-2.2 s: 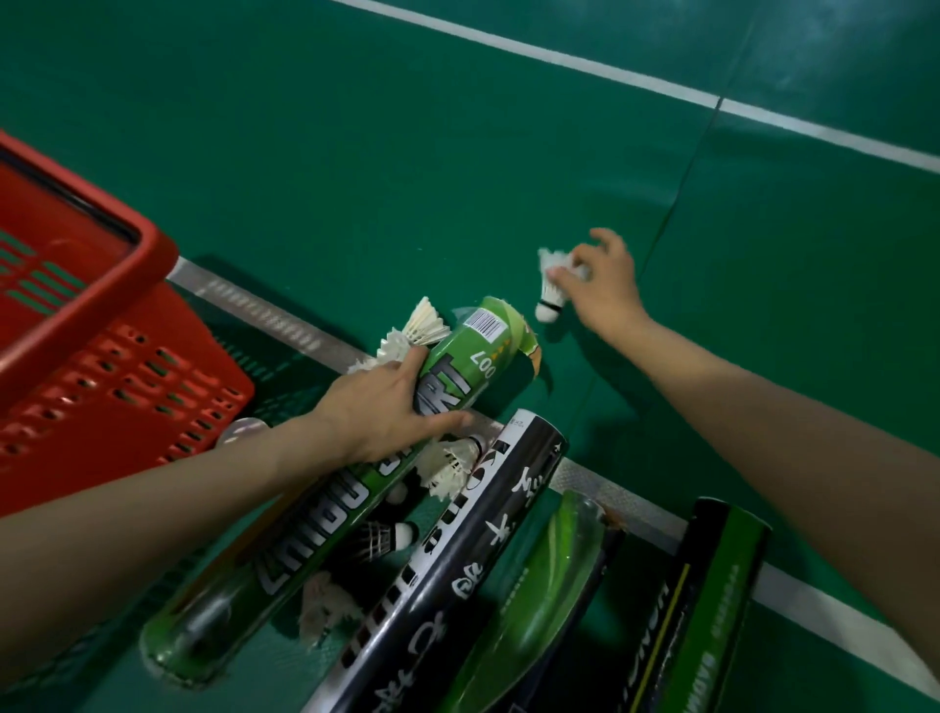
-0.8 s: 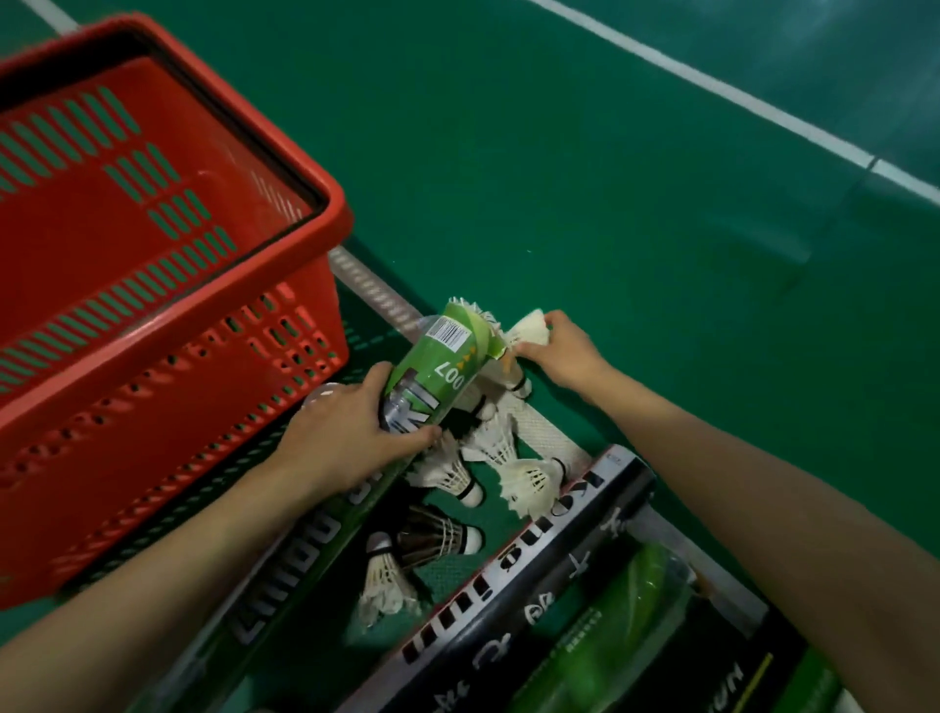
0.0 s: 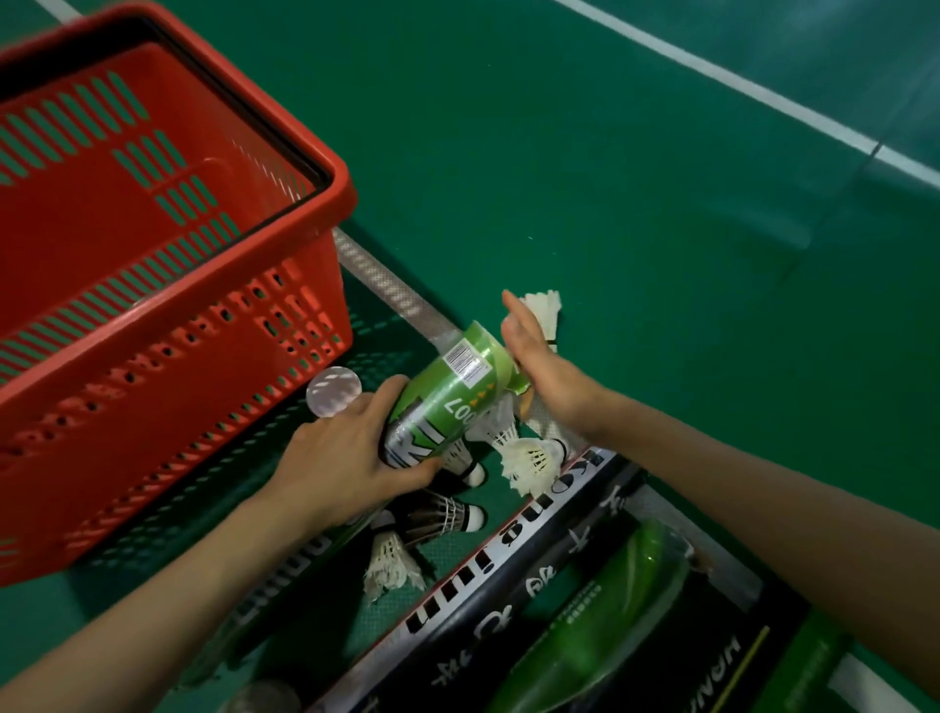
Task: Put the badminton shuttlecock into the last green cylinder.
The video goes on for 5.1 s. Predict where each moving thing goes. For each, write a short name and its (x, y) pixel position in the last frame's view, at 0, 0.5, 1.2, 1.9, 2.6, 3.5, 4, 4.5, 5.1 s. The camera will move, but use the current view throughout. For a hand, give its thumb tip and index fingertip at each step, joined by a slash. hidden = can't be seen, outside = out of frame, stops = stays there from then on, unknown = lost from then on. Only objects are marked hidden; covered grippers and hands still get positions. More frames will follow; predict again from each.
green shuttlecock tube with barcode: (352, 500) (341, 483) (352, 481) (308, 502) (354, 475) (300, 478) (324, 466) (316, 481) (289, 488)
white feather shuttlecock: (542, 316) (572, 336) (489, 347) hidden hidden hidden hidden hidden hidden
white feather shuttlecock: (546, 419) (546, 419) (546, 419) (465, 365) (500, 340) hidden hidden hidden hidden
white feather shuttlecock: (495, 423) (495, 423) (495, 423) (495, 423) (495, 423) (504, 419) (510, 349) (496, 368) hidden
white feather shuttlecock: (532, 463) (532, 463) (532, 463) (532, 463) (532, 463) (532, 463) (532, 463) (532, 463) (516, 441)
left hand: (446, 466)/(414, 369) (431, 453)/(391, 360) (427, 462)/(398, 379) (381, 466)/(351, 382) (440, 455)/(403, 361) (410, 451)/(377, 366) (427, 454)/(395, 363) (431, 466)/(405, 375) (403, 467)/(380, 376)
right hand: (512, 314)/(502, 285) (568, 332)/(569, 292) (511, 302)/(494, 287) (474, 375)/(469, 346) (502, 308)/(492, 309) (505, 425)/(502, 408) (511, 317)/(498, 325) (511, 327)/(485, 346) (524, 457)/(486, 409)

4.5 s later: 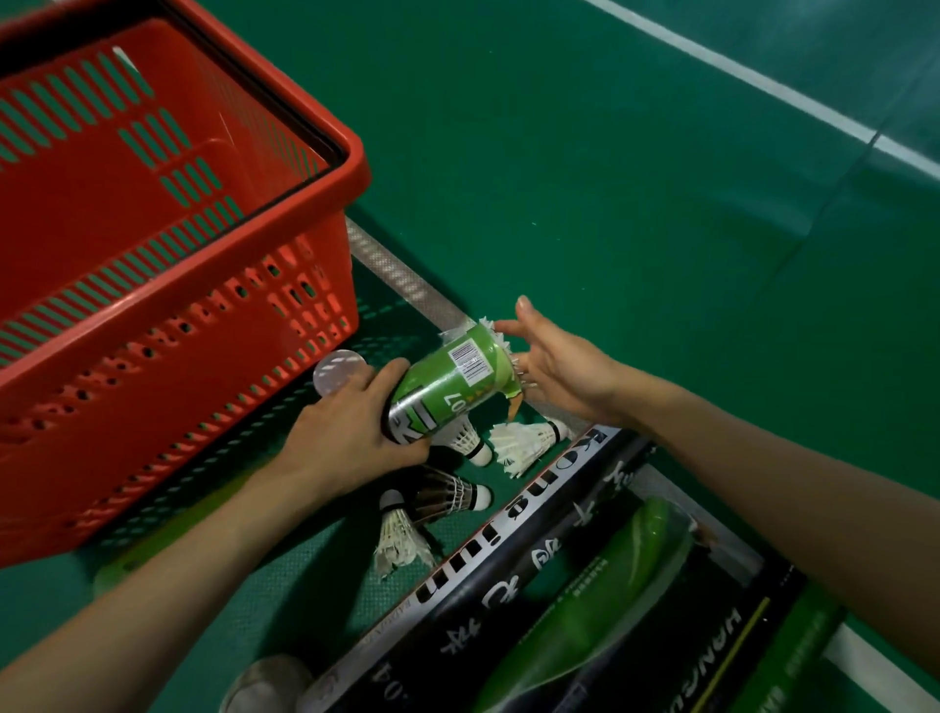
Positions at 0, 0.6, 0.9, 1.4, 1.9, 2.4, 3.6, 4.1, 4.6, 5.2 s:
green shuttlecock tube with barcode: (323, 456) (296, 463) (310, 457) (333, 444) (325, 448) (263, 458) (310, 456) (321, 462) (286, 482) (323, 469)
white feather shuttlecock: (524, 444) (518, 422) (551, 331) (511, 327) (502, 343) hidden hidden hidden hidden hidden
white feather shuttlecock: (466, 441) (466, 441) (466, 441) (466, 441) (466, 441) (466, 441) (492, 349) hidden hidden hidden
black feather shuttlecock: (448, 495) (448, 495) (448, 495) (448, 495) (448, 495) (448, 495) (448, 495) (448, 495) (430, 502) (512, 353)
left hand: (436, 442)/(410, 354) (408, 444)/(384, 356) (421, 438)/(391, 349) (438, 439)/(410, 346) (434, 445)/(412, 352) (378, 429)/(351, 346) (419, 455)/(398, 359) (430, 451)/(407, 360) (380, 452)/(352, 368) (422, 459)/(391, 364)
right hand: (515, 305)/(488, 326) (526, 435)/(489, 390) (537, 330)/(544, 302) (530, 300)/(512, 307) (524, 299)/(485, 317) (485, 364)/(474, 360) (512, 307)/(484, 331) (488, 328)/(479, 347) (444, 508)/(407, 477) (522, 340)/(522, 338)

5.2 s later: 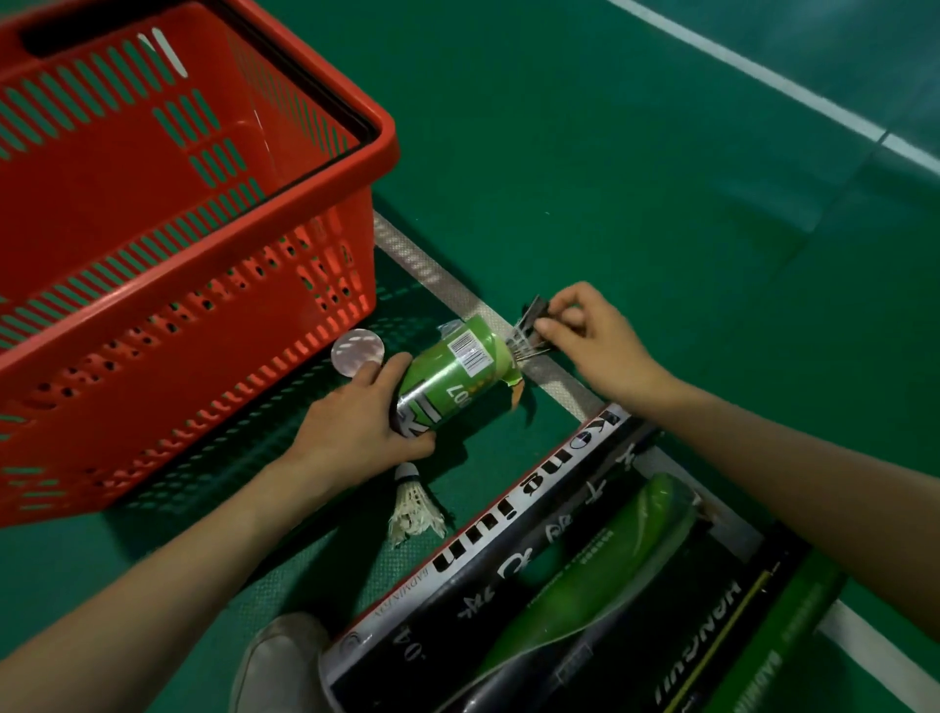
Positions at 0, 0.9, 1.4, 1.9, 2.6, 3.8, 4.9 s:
green shuttlecock tube with barcode: (345, 438) (307, 457) (298, 452) (302, 447) (341, 446) (289, 488) (384, 450)
round white tube lid: (357, 353) (357, 353) (357, 353) (357, 353) (357, 353) (357, 353) (580, 326)
frayed white feather shuttlecock: (414, 507) (414, 507) (407, 515) (493, 397) (511, 315) hidden hidden
left hand: (440, 432)/(411, 341) (422, 437)/(400, 352) (394, 422)/(364, 345) (398, 424)/(368, 344) (436, 428)/(407, 344) (382, 439)/(342, 377) (476, 434)/(450, 364)
right hand: (538, 320)/(538, 318) (491, 364)/(487, 357) (432, 506)/(385, 521) (519, 381)/(522, 384) (529, 324)/(540, 328) (452, 342)/(446, 344) (572, 316)/(574, 326)

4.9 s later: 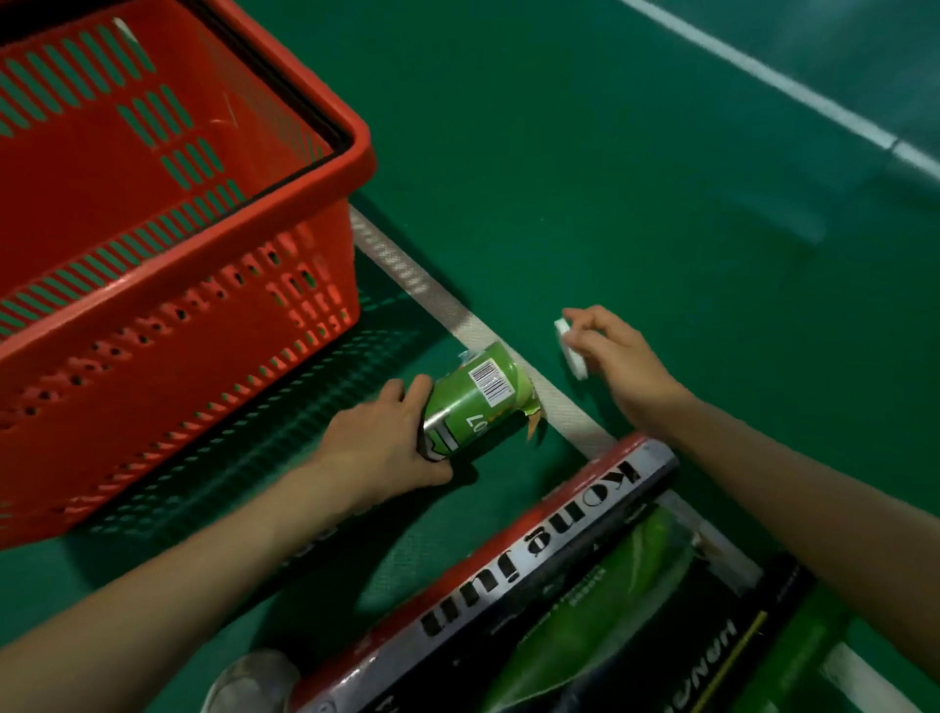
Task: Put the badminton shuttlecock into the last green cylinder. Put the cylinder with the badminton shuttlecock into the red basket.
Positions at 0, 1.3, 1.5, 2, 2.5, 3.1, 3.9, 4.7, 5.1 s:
green shuttlecock tube with barcode: (360, 478) (479, 400) (504, 399) (522, 396) (476, 449) (433, 474) (187, 245) (89, 272) (84, 267)
black and white Kongjun tube: (492, 581) (492, 581) (492, 581) (492, 581) (492, 581) (471, 537) (426, 296) (153, 259) (162, 274)
round white tube lid: (571, 348) (666, 279) (721, 251) (748, 289) (687, 325) (595, 387) hidden (102, 126) (118, 162)
left hand: (458, 461)/(433, 384) (593, 377)/(582, 277) (665, 358)/(633, 259) (660, 398)/(648, 286) (513, 494)/(533, 359) (426, 549)/(416, 452) outside (16, 296)/outside (9, 242)/(27, 231)
right hand: (563, 335)/(565, 348) (635, 259)/(615, 277) (721, 260)/(687, 270) (702, 301)/(716, 314) (657, 350)/(693, 356) (461, 532)/(573, 535) (243, 212)/(598, 150) outside/(178, 169) (19, 222)/(209, 196)

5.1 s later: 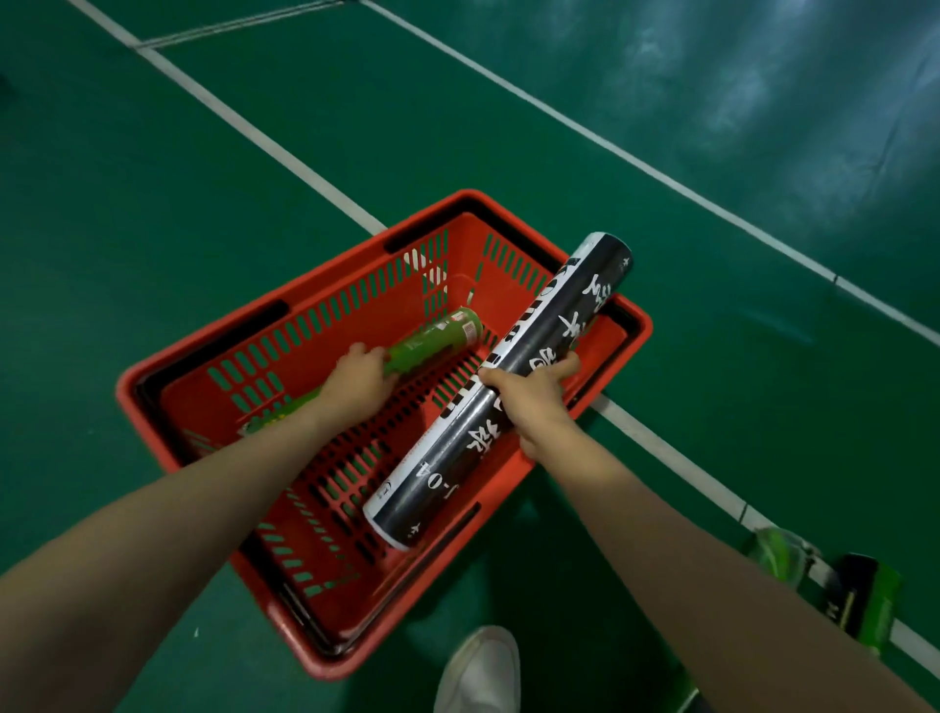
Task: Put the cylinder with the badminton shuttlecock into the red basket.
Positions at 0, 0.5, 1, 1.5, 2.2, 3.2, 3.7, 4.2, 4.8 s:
black and white Kongjun tube: (499, 390) (444, 396) (451, 445) (449, 445) (372, 509) stops
green and black swirl tube: (742, 603) (742, 603) (742, 603) (742, 603) (742, 603) (802, 563) (612, 399) (376, 399) (383, 421)
black and green Hangyu tube: (855, 610) (855, 610) (855, 610) (855, 610) outside (908, 607) (792, 417) (520, 373) (500, 369)
left hand: (398, 370)/(386, 359) (439, 461)/(426, 368) (434, 495)/(440, 417) (461, 429)/(452, 401) (754, 649)/(730, 582) (799, 589)/(791, 485) (628, 422)/(622, 302) (404, 411)/(408, 328) (390, 434)/(398, 379)
right hand: (480, 370)/(561, 350) (480, 367)/(506, 318) (500, 434)/(503, 425) (518, 387)/(521, 377) (860, 661)/(908, 629) (851, 564)/outside (772, 364)/(852, 344) (509, 334)/(581, 321) (483, 348)/(544, 335)

